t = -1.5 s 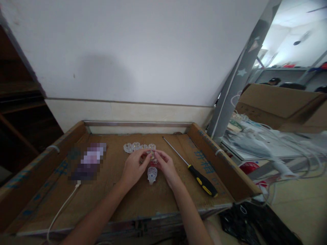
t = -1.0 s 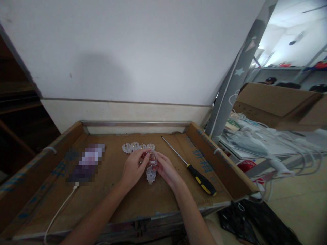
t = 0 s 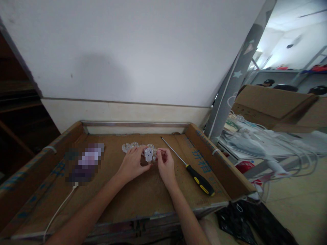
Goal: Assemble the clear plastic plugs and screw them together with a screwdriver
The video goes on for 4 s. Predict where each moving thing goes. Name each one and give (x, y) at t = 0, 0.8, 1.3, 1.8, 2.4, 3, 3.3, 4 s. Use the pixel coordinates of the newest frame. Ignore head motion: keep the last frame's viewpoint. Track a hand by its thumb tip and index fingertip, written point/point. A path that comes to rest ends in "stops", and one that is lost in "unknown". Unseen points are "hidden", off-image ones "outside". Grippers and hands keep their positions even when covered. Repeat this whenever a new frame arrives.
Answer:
clear plastic plug cover: (156, 155) (152, 157) (149, 157) (148, 160) (148, 160) (147, 157) (148, 159) (145, 160)
left hand: (150, 164)/(148, 149) (149, 164)/(149, 150) (146, 155)/(148, 150) (145, 154)/(148, 153) (145, 154)/(147, 152) (144, 155)/(146, 151) (144, 154)/(147, 153) (144, 154)/(145, 155)
right hand: (158, 150)/(158, 151) (150, 155)/(151, 151) (150, 157)/(148, 149) (151, 154)/(149, 151) stops

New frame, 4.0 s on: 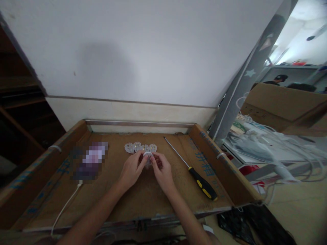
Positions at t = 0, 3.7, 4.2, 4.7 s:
black and yellow screwdriver: (196, 176) hidden hidden (247, 209)
white plastic plug base: (148, 156) (146, 169) (147, 172) (147, 173)
left hand: (146, 156)/(147, 157) (151, 170)/(151, 165) (150, 168)/(152, 168) (152, 170)/(153, 170)

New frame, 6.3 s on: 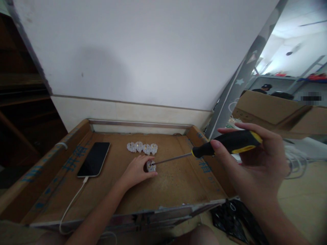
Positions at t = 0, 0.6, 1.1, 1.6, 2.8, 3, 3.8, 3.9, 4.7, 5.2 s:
black and yellow screwdriver: (207, 149) (195, 146) (170, 128) (172, 128) (165, 129) (160, 131) (167, 129) (170, 127) (170, 131) (169, 134)
right hand: (210, 144)/(236, 124) (192, 138)/(207, 123) (169, 107)/(169, 105) (178, 87)/(170, 104) (153, 95)/(159, 99) (156, 95)/(150, 100) (163, 107)/(152, 99) (166, 109)/(160, 108) (165, 126)/(154, 113) (163, 127)/(158, 114)

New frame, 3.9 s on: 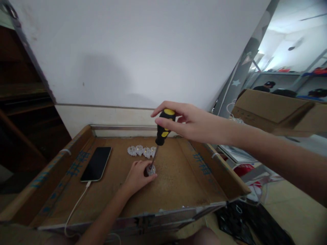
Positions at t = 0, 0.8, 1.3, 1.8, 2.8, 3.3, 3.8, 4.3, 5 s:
black and yellow screwdriver: (161, 135) (161, 139) (160, 142) (158, 144) (154, 140) (158, 140) (157, 143) (161, 138) (165, 134)
right hand: (156, 120)/(153, 118) (156, 135)/(147, 123) (154, 136)/(151, 123) (154, 136)/(148, 125) (145, 132)/(140, 120) (150, 137)/(137, 121) (148, 135)/(141, 122) (147, 123)/(144, 120) (152, 110)/(156, 112)

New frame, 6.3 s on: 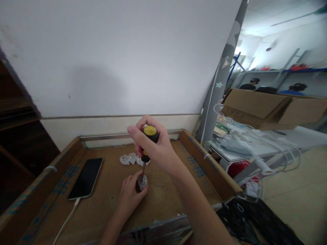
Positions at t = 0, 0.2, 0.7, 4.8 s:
black and yellow screwdriver: (147, 153) (139, 157) (149, 158) (176, 184)
white plastic plug base: (143, 182) (143, 182) (143, 182) (158, 164)
right hand: (126, 133)/(136, 137) (123, 140)/(126, 141) (128, 144)/(141, 146) (172, 192)/(181, 181)

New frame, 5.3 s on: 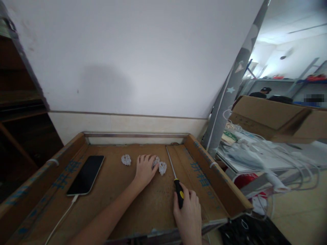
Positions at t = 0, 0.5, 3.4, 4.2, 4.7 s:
black and yellow screwdriver: (178, 188) (181, 188) (194, 214) (148, 144) (137, 139)
clear plastic plug: (126, 160) (126, 160) (132, 176) (136, 180) (136, 180)
clear plastic plug: (156, 162) (164, 165) stops
left hand: (157, 163)/(156, 157) (144, 155)/(143, 145) (135, 184)/(136, 159) (138, 189)/(139, 162) (138, 189)/(139, 163)
right hand: (177, 193)/(179, 185) (178, 192)/(182, 185) (223, 234)/(241, 230) (147, 120)/(151, 117) (118, 117)/(136, 122)

